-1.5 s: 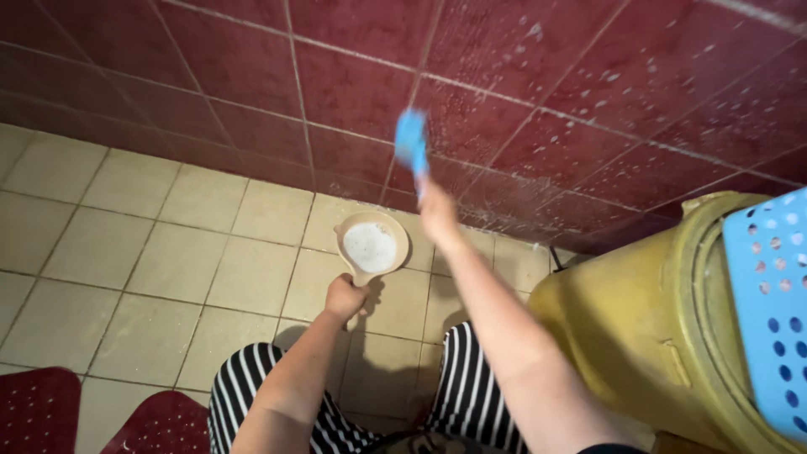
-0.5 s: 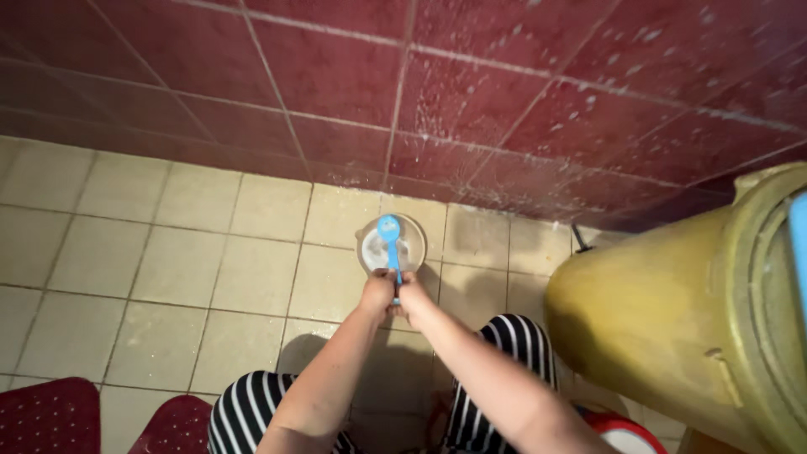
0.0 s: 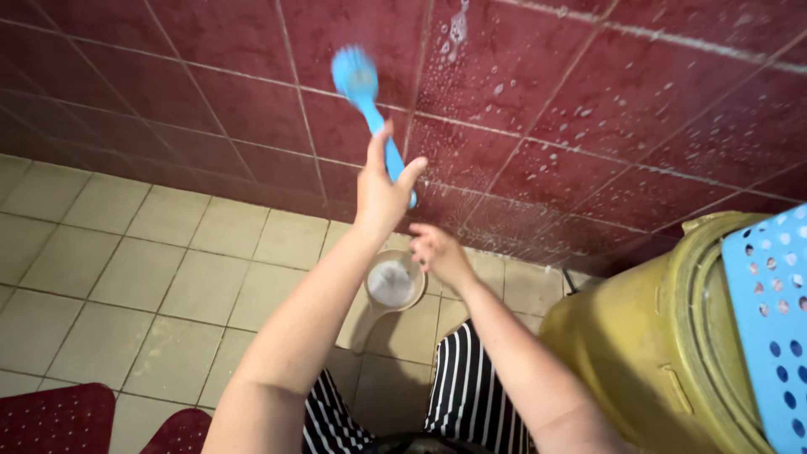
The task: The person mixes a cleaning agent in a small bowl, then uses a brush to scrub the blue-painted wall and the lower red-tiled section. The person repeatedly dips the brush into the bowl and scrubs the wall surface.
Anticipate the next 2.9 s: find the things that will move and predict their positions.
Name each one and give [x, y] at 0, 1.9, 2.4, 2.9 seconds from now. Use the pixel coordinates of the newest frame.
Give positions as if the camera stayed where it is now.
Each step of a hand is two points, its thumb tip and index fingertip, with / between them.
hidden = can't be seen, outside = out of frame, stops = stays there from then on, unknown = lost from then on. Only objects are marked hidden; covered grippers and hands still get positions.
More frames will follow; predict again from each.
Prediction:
blue scrub brush: [375, 120] outside [337, 101] [307, 32]
left hand: [413, 165]/[384, 136] [365, 19]/outside [315, 153]/[331, 92] [317, 97]/[299, 34]

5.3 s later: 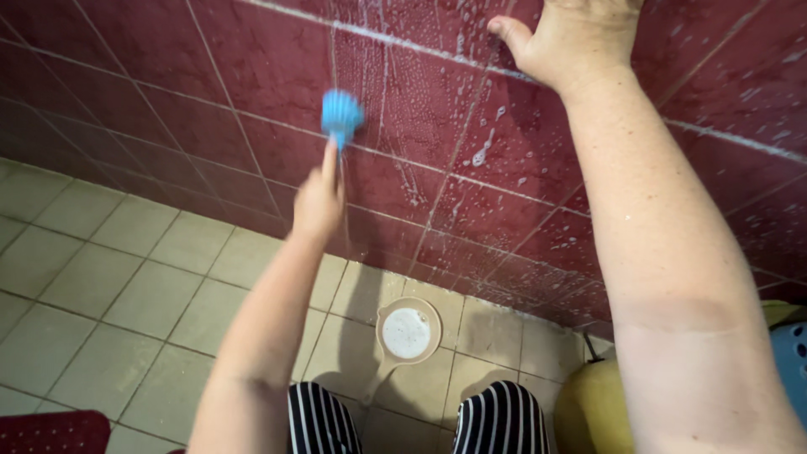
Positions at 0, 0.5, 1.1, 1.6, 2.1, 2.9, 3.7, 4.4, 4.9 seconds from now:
blue scrub brush: [337, 140] [374, 235] [392, 239] [344, 195] [372, 156] [414, 351] [399, 272] [373, 264] [380, 264]
beige bowl with handle: [407, 333] [407, 333] [407, 333] [407, 333] [407, 333] [406, 326] [383, 317] stops
left hand: [340, 179]/[331, 140] [373, 258]/[372, 224] [383, 267]/[389, 231] [351, 226]/[343, 194] [381, 193]/[368, 164] [399, 359]/[383, 346] [380, 352]/[367, 348] [363, 333]/[355, 321] [371, 333]/[361, 322]

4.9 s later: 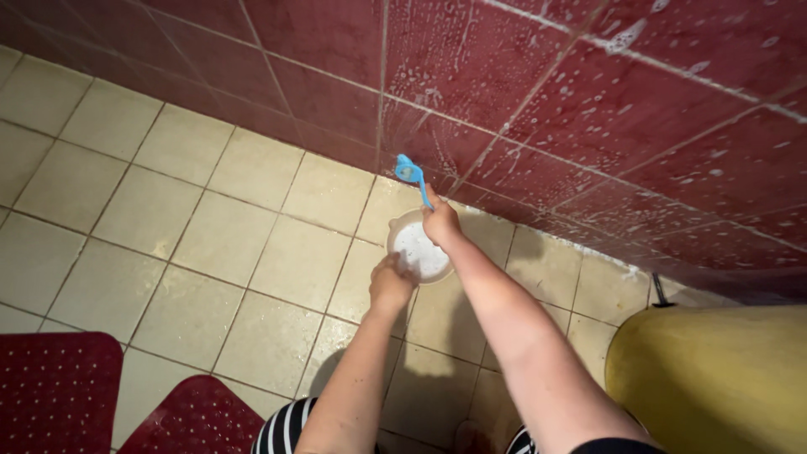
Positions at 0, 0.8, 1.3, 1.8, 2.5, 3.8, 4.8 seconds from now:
blue scrub brush: [420, 183] [486, 144] [522, 149] [511, 174] [613, 161] [545, 206] [540, 230]
left hand: [408, 268]/[395, 254] [424, 273]/[410, 254] [431, 279]/[419, 257] [436, 280]/[424, 260] [435, 285]/[428, 265] [423, 283]/[416, 262] [423, 293]/[420, 276]
right hand: [424, 204]/[426, 178] [482, 198]/[493, 165] [514, 208]/[530, 173] [514, 221]/[528, 191] [580, 219]/[612, 189] [536, 247]/[550, 224] [540, 262]/[551, 249]

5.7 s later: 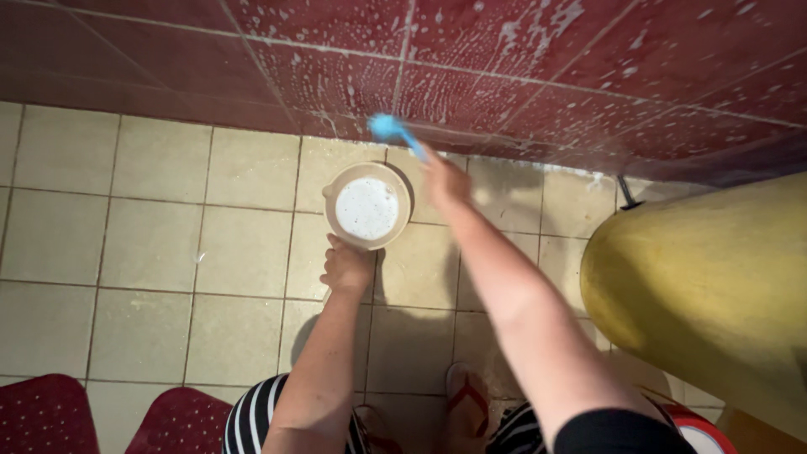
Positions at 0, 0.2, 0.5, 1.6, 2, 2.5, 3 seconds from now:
blue scrub brush: [406, 137] [392, 129] [517, 151] [493, 152] [384, 126] [415, 136] [528, 173]
left hand: [374, 247]/[326, 234] [375, 251]/[329, 236] [382, 262]/[338, 252] [372, 271]/[355, 258] [352, 265]/[338, 246] [351, 264]/[353, 252] [351, 274]/[350, 251]
right hand: [433, 173]/[427, 148] [424, 160]/[421, 141] [527, 177]/[525, 160] [513, 183]/[505, 159] [422, 154]/[416, 135] [449, 175]/[441, 150] [524, 202]/[523, 182]

